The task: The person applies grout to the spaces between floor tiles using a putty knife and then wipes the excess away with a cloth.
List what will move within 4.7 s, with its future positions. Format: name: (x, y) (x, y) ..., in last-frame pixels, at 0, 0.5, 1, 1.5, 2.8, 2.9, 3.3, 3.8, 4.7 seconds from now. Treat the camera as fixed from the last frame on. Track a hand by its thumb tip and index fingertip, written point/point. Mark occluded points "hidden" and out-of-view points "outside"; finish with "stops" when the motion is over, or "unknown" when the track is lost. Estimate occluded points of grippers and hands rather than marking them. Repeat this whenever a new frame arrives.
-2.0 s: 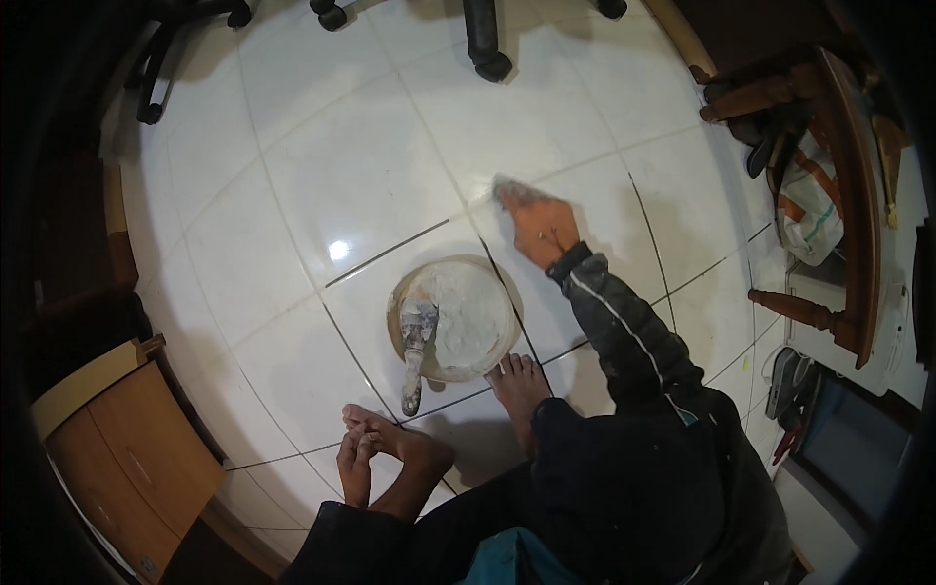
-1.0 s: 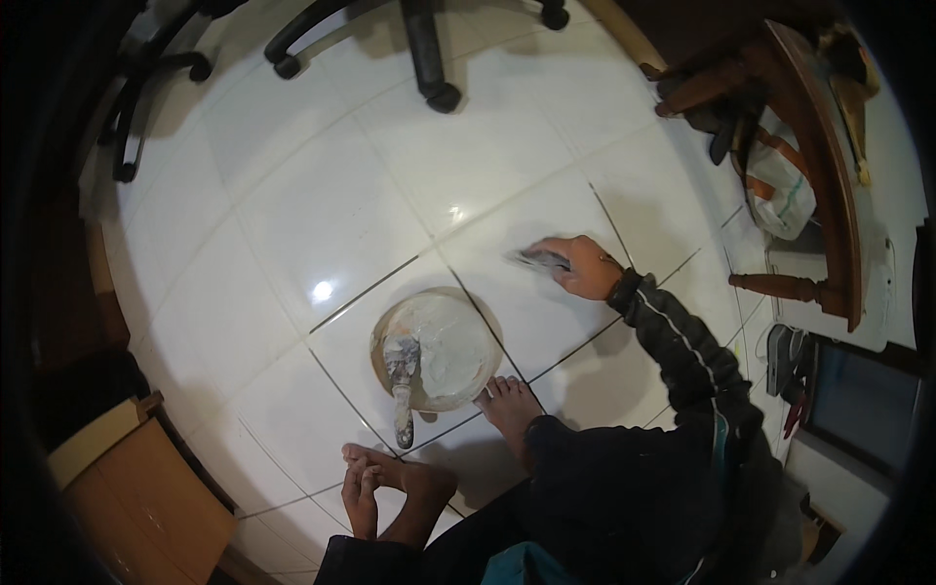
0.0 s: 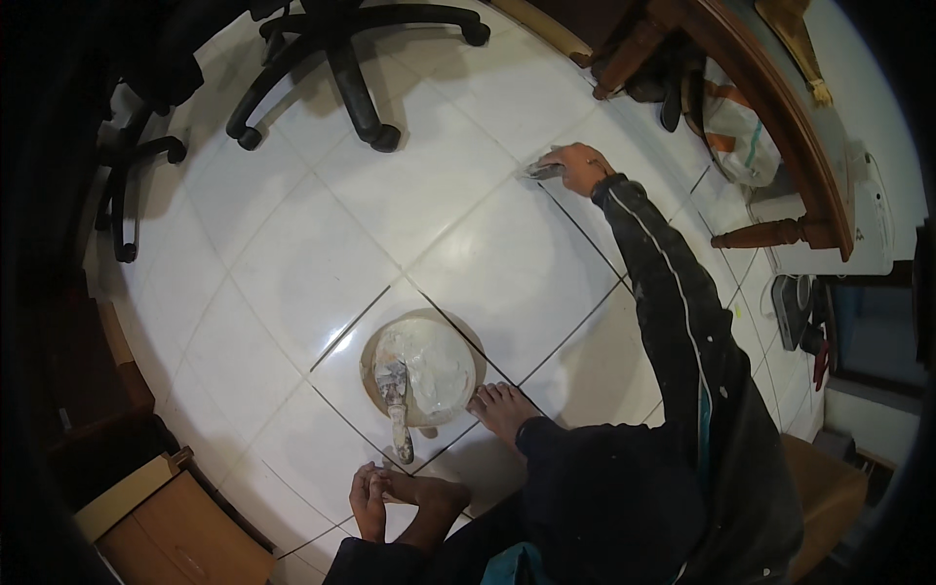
flat grout-covered scraper: (543, 171) (595, 244) (509, 277) (462, 309) (548, 170) (527, 189) (540, 172) (586, 217) (647, 328)
round bowl of white grout: (418, 371) (418, 371) (444, 349) (453, 344) (460, 337) stops
putty knife with handle: (396, 407) (396, 407) (402, 370) (402, 363) (413, 360) stops
left hand: (376, 478)/(374, 465) (379, 457)/(372, 439) (408, 403)/(388, 373) (405, 399)/(393, 370) (368, 422)/(359, 406) (370, 426)/(361, 411) (365, 426)/(358, 411) (365, 417)/(357, 401) (356, 407)/(346, 390)
right hand: (565, 175)/(540, 166) (613, 246)/(588, 239) (526, 282)/(513, 257) (474, 323)/(456, 308) (559, 188)/(549, 171) (538, 206)/(524, 192) (560, 181)/(536, 170) (592, 252)/(579, 225) (640, 354)/(638, 331)

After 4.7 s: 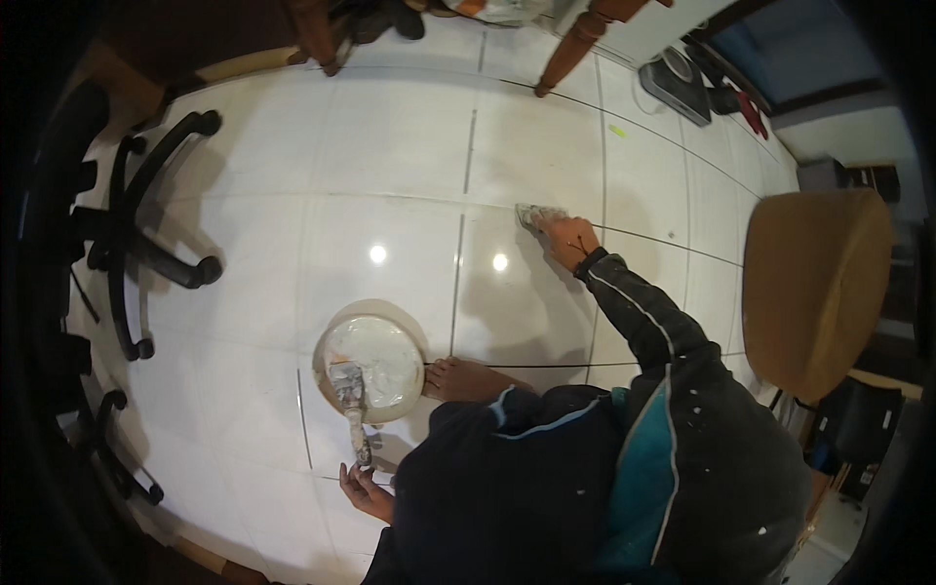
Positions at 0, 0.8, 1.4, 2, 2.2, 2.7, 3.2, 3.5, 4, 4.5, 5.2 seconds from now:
flat grout-covered scraper: (535, 218) (568, 235) (493, 137) (486, 179) (481, 191) (484, 79) (457, 221) (373, 191) (495, 188) (359, 166) (489, 210)
left hand: (361, 468)/(347, 460) (350, 474)/(336, 464) (412, 533)/(401, 532) (398, 527)/(386, 524) (394, 517)/(379, 514) (388, 507)/(372, 503) (386, 502)/(364, 505) (369, 499)/(341, 506) (375, 496)/(349, 503) (375, 488)/(348, 491) (397, 506)/(373, 510)
right hand: (547, 246)/(529, 227) (595, 246)/(577, 229) (519, 136)/(488, 127) (502, 182)/(480, 173) (503, 201)/(477, 194) (502, 96)/(498, 90) (481, 223)/(450, 224) (390, 192)/(372, 202) (511, 194)/(486, 186) (381, 163)/(358, 157) (514, 209)/(492, 230)

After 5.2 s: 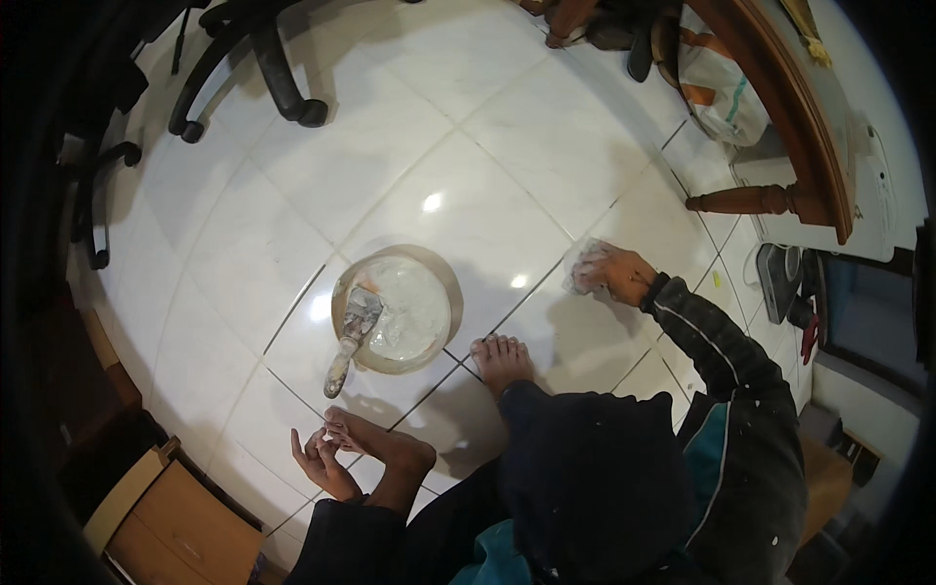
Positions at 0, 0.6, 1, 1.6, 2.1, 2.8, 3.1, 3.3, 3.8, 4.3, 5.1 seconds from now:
flat grout-covered scraper: (586, 265) (476, 156) (464, 140) (567, 286) (623, 230) (589, 244) (649, 168) (642, 204) (600, 214) (624, 241) (621, 294)
left hand: (319, 442)/(294, 429) (326, 426)/(299, 410) (327, 433)/(303, 419) (323, 428)/(300, 411) (307, 411)/(284, 393) (316, 424)/(294, 407) (310, 415)/(288, 396) (307, 421)/(285, 404) (314, 431)/(291, 416) (301, 412)/(278, 391) (368, 267)/(415, 247)
right hand: (605, 279)/(577, 282) (474, 182)/(473, 155) (485, 135)/(456, 135) (590, 305)/(575, 287) (641, 249)/(617, 232) (601, 267)/(579, 245) (665, 193)/(656, 175) (660, 217)/(649, 199) (612, 235)/(594, 206) (634, 256)/(631, 233) (620, 318)/(627, 293)

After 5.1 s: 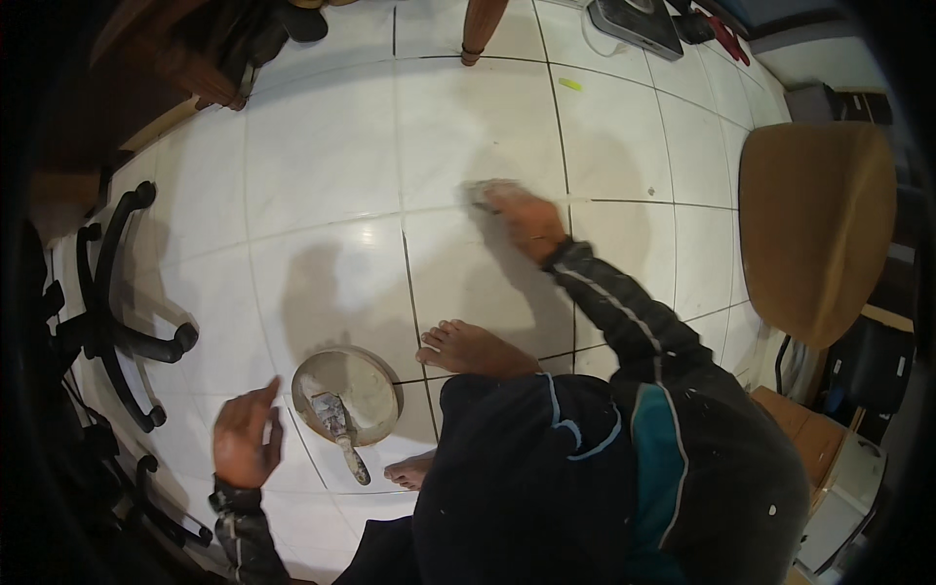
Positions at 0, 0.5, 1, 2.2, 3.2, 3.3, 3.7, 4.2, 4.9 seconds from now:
flat grout-covered scraper: (486, 196) (609, 196) (366, 226) (454, 212) (393, 229) (399, 279) (393, 290) (400, 237) (403, 265)
round bowl of white grout: (345, 396) (345, 396) (345, 396) (345, 396) (346, 396) (343, 392) (301, 335) (295, 326) (295, 326)
putty knife with handle: (341, 436) (341, 436) (341, 436) (341, 436) (342, 435) (341, 432) (326, 381) (319, 374) (319, 374)
left hand: (271, 416)/(273, 380) (303, 446)/(301, 413) (325, 448)/(320, 413) (318, 445)/(317, 434) (330, 427)/(324, 417) (334, 426)/(327, 416) (324, 388)/(324, 376) (338, 447)/(325, 438) (424, 508)/(412, 502)
right hand: (508, 213)/(488, 190) (604, 209)/(601, 185) (391, 254)/(382, 246) (469, 212)/(461, 192) (427, 241)/(400, 227) (421, 288)/(389, 280) (426, 286)/(395, 288) (424, 249)/(392, 239) (440, 265)/(413, 267)

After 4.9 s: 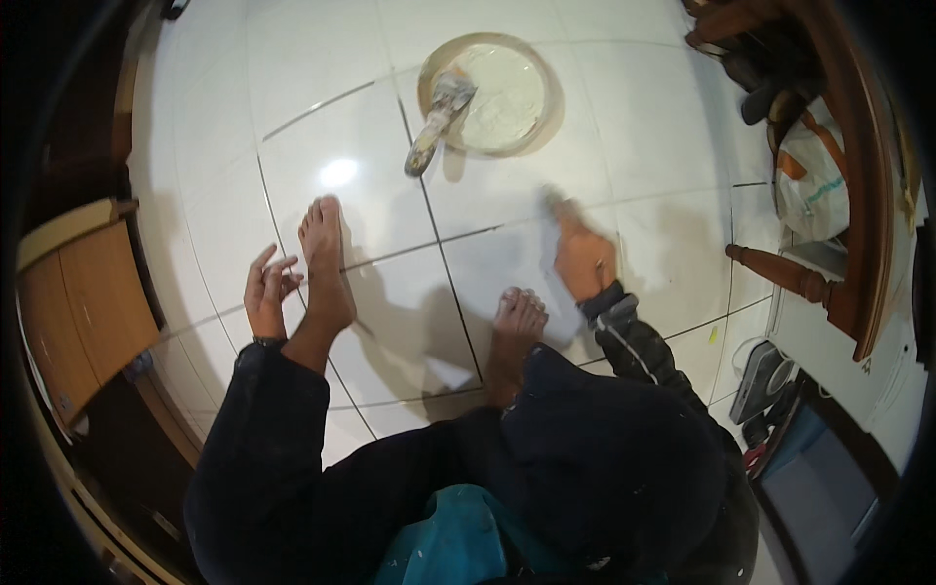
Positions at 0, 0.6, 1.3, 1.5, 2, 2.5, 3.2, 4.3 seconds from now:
flat grout-covered scraper: (560, 208) (495, 238) (434, 252) (467, 263) (430, 263) (451, 278) (449, 232) (525, 202)
left hand: (273, 266)/(273, 247) (349, 373)/(347, 352) (365, 341)/(378, 329) (356, 341)/(367, 325) (357, 336)/(368, 320) (355, 334)/(368, 318) (353, 332)/(368, 316) (458, 139)/(450, 127)
right hand: (565, 246)/(558, 218) (495, 280)/(475, 254) (453, 278)/(421, 255) (493, 292)/(460, 273) (441, 287)/(419, 265) (482, 303)/(444, 283) (473, 260)/(436, 238) (532, 209)/(541, 188)

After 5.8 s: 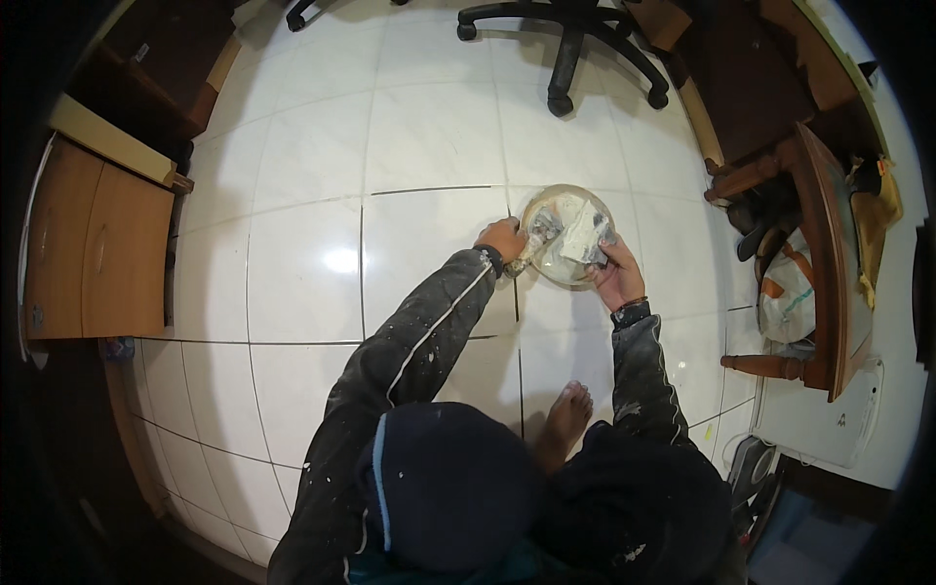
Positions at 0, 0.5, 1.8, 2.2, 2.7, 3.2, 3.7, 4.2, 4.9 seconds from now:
flat grout-covered scraper: (588, 235) (558, 240) (442, 190) (401, 204) (427, 188) (488, 221) (382, 214) (385, 237) (481, 244)
round bowl of white grout: (567, 237) (402, 301) (314, 378) stops
putty knife with handle: (532, 241) (373, 335) (317, 416) stops
left hand: (525, 231)/(516, 224) (358, 334)/(360, 327) (303, 453)/(296, 446) (309, 460)/(302, 453) (309, 465)/(303, 459) (304, 462)/(297, 456) (313, 480)/(305, 475) stops
right hand: (605, 242)/(599, 220) (571, 242)/(566, 225) (432, 210)/(426, 192) (400, 223)/(395, 210) (444, 190)/(422, 194) (500, 225)/(482, 214) (394, 226)/(388, 218) (396, 233)/(393, 234) (511, 246)/(481, 242)

